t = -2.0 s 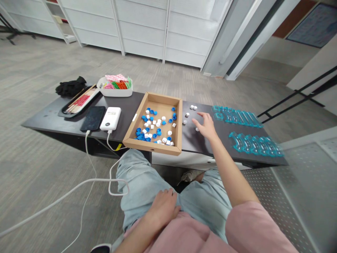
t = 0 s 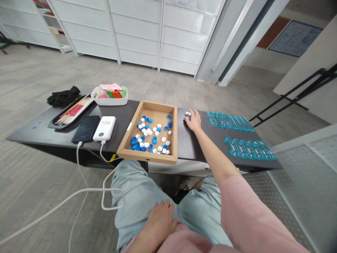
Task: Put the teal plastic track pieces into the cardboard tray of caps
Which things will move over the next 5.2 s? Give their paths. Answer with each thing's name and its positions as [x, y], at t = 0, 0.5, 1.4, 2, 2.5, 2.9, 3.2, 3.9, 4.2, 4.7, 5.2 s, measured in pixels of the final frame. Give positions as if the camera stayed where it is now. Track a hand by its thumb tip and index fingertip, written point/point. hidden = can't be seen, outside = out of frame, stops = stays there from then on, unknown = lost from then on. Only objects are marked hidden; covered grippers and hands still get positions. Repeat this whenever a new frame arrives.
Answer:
left hand: [177, 221]/[173, 211] [177, 218]/[172, 209] [177, 216]/[171, 209] [178, 220]/[174, 210] [179, 220]/[174, 210] [179, 220]/[175, 210] [179, 221]/[174, 210] [176, 198]/[178, 185] [155, 171]/[151, 155] [166, 135]/[162, 129] [171, 119]/[170, 118]
right hand: [185, 119]/[188, 110] [185, 115]/[183, 114] [151, 137]/[149, 128] [153, 135]/[149, 131] [138, 134]/[136, 130] [141, 139]/[136, 132] [139, 144]/[140, 142] [207, 145]/[203, 143] [215, 161]/[211, 157] [207, 162]/[205, 153] [209, 160]/[205, 153]

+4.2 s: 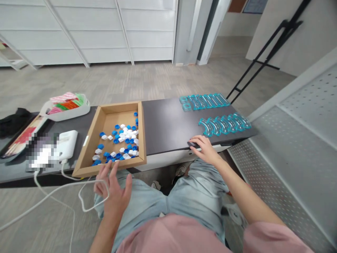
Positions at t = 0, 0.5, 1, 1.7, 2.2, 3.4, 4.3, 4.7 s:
pair of curved teal track pieces: [212, 126] [212, 126] [212, 126] [212, 126] [212, 126] [214, 129] [172, 115] [112, 138]
left hand: [127, 175]/[116, 161] [129, 136]/[127, 130] [141, 115]/[142, 114] [116, 138]/[114, 127] [123, 124]/[119, 123] [202, 134]/[213, 129] [166, 118]/[167, 115] [107, 143]/[106, 137]
right hand: [190, 147]/[186, 143] [184, 149]/[180, 141] [184, 147]/[181, 141] [184, 146]/[182, 140] [185, 146]/[181, 140] [180, 149]/[179, 140] [185, 146]/[181, 139] [185, 146]/[182, 139]

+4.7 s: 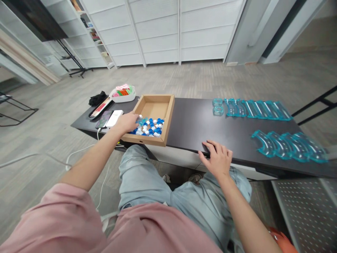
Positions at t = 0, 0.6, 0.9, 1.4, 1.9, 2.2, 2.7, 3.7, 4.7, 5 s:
pair of curved teal track pieces: [141, 122] [153, 126] [143, 127] [152, 130] [146, 128] [142, 127] stops
pair of curved teal track pieces: [274, 145] [274, 145] [274, 145] [274, 145] [274, 145] [274, 145] [275, 147] [153, 104] [163, 106] [157, 105]
left hand: [136, 124]/[137, 121] [150, 130]/[151, 126] [140, 127]/[141, 121] [157, 126]/[156, 120] [163, 120]/[161, 120] [225, 139]/[233, 133] [258, 144]/[270, 146] [152, 108]/[152, 105] [168, 104]/[164, 101] [142, 97]/[143, 93]
right hand: [201, 150]/[201, 142] [201, 150]/[201, 142] [201, 150]/[201, 143] [201, 151]/[200, 142] [199, 152]/[200, 143] [196, 152]/[200, 144] [197, 153]/[200, 150] [202, 152]/[198, 142] stops

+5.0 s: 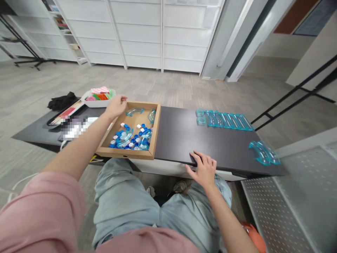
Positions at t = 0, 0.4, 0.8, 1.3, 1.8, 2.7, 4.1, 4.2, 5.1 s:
pair of small square teal track pieces: [201, 117] [201, 117] [201, 117] [199, 115] [184, 120] [132, 117] [132, 121] stops
short straight teal track piece: [211, 119] [211, 119] [211, 119] [211, 119] [211, 119] [211, 119] [199, 125] [199, 125] [182, 127]
short straight teal track piece: [219, 119] [219, 119] [219, 119] [219, 119] [219, 119] [219, 119] [192, 118] [189, 115] [189, 115]
left hand: [125, 104]/[126, 100] [119, 116]/[120, 114] stops
right hand: [187, 164]/[186, 151] [190, 162]/[188, 152] [192, 147]/[192, 143] [191, 116]/[197, 112] [184, 121]/[184, 118] [134, 118]/[132, 114] [203, 125]/[207, 123] [202, 124]/[208, 122] [183, 121]/[185, 120]

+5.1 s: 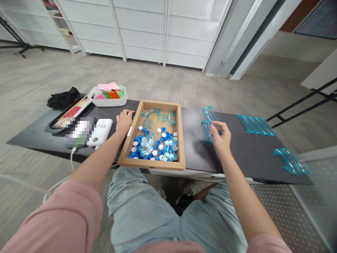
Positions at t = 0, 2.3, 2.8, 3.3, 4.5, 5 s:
long straight teal track piece: [246, 124] [237, 126] [204, 127] [154, 130] hidden hidden
long straight teal track piece: [253, 125] [253, 125] [253, 125] [253, 125] [155, 142] hidden
long straight teal track piece: [260, 126] [260, 126] [260, 126] [260, 126] [260, 126] [204, 128]
right hand: [210, 125]/[210, 124] [233, 130]/[233, 128] [211, 132]/[209, 134] [158, 132]/[157, 129] [158, 147]/[151, 143] [205, 133]/[208, 125]

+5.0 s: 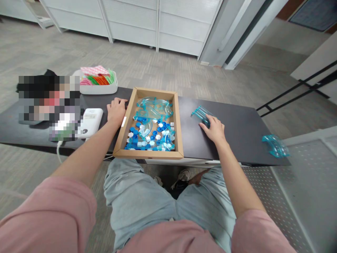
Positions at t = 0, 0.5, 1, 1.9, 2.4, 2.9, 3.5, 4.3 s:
pair of curved teal track pieces: [275, 146] [275, 146] [275, 146] [275, 146] [274, 144] [250, 134] [187, 124] [190, 115]
long straight teal track piece: [200, 118] [195, 111] [156, 127] hidden hidden hidden hidden hidden
long straight teal track piece: [205, 115] [205, 115] [205, 115] [161, 101] hidden hidden hidden hidden
right hand: [202, 123]/[205, 115] [200, 118]/[196, 113] [178, 115]/[175, 108] [165, 104]/[163, 101] [254, 136]/[262, 131] [248, 139]/[245, 131] [187, 128]/[181, 125] [191, 114]/[188, 112]

